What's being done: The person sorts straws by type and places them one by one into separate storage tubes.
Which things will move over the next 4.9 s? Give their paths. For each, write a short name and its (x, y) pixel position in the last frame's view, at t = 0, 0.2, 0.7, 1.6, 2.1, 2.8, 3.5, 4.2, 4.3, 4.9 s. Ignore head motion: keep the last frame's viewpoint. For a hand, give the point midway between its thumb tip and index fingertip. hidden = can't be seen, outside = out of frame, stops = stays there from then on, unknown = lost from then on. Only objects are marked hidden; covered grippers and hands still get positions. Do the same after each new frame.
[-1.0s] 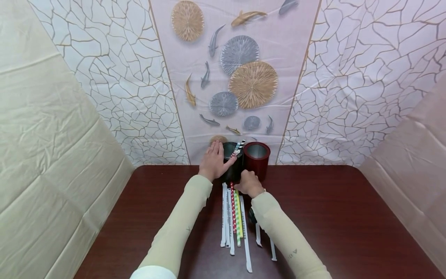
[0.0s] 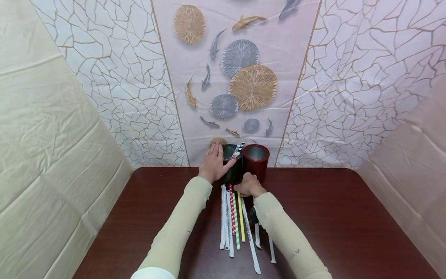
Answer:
yellow straw: (241, 216) (242, 216) (245, 214) (245, 185) (241, 149) (234, 134) (225, 152) stops
right hand: (242, 186) (242, 188) (246, 185) (247, 154) (248, 124) (244, 117) (246, 129) (243, 159) (242, 164) (240, 193)

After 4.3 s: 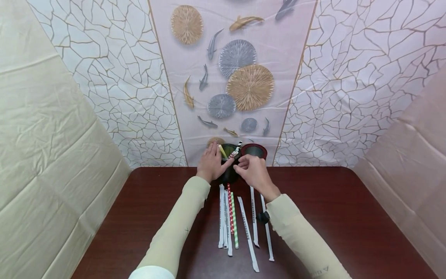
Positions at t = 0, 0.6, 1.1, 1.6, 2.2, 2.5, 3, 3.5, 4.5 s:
green and white striped straw: (234, 220) (234, 220) (234, 219) (238, 219) (239, 217) (242, 214) (245, 205) (245, 181) (237, 129)
right hand: (240, 163) (238, 192) (240, 200) (239, 197) (241, 197) (243, 193) (244, 180) (245, 159) (245, 112)

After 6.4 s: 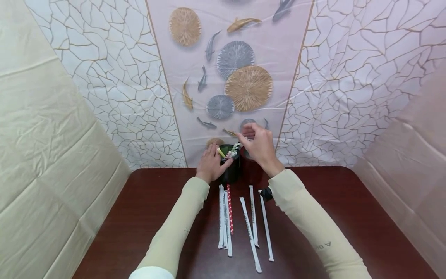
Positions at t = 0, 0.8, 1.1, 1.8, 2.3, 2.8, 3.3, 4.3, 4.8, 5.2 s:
red and white patterned straw: (230, 210) (230, 210) (230, 210) (231, 211) (231, 210) (234, 210) (240, 207) (238, 144) (232, 125) (226, 138)
right hand: (243, 131) (236, 168) (234, 178) (235, 191) (233, 190) (236, 189) (240, 186) (243, 122) (240, 110) (233, 121)

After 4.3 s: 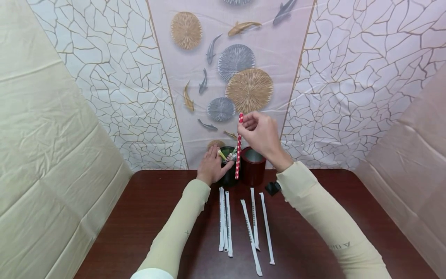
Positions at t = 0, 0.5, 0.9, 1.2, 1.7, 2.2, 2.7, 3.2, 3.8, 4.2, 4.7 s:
red and white patterned straw: (239, 146) (232, 127) (226, 140) (230, 153) stops
right hand: (244, 124) (240, 112) (234, 123) (239, 123) (254, 131) (264, 143) (262, 151) (260, 153) stops

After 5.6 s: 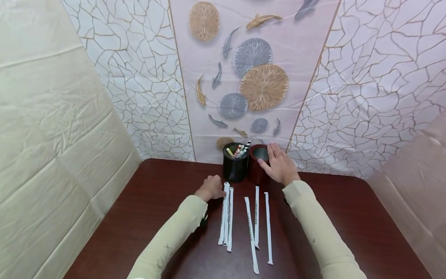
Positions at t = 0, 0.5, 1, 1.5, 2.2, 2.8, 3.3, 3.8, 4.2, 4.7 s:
white paper-wrapped straw: (224, 214) (223, 214) (223, 213) (220, 204) (215, 180) (225, 145) (237, 125) (251, 131) (253, 151) (253, 151)
left hand: (228, 193) (229, 192) (229, 191) (225, 184) (218, 162) (227, 127) (235, 112) (251, 122) (254, 131) (235, 141)

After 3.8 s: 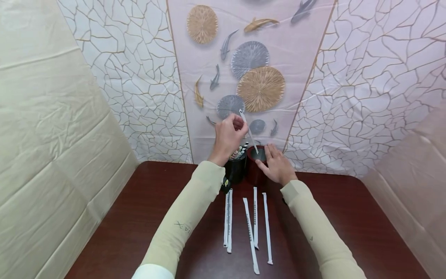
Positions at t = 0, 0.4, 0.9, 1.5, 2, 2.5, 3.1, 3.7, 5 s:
white paper-wrapped straw: (249, 132) (251, 152) stops
white paper-wrapped straw: (226, 217) (226, 217) (226, 217) (226, 217) (226, 217) (227, 215) (228, 216) (228, 217) (226, 184)
left hand: (249, 123) (251, 132) (234, 142) (226, 173) (227, 191) (231, 193) (233, 193) (232, 195) (233, 159)

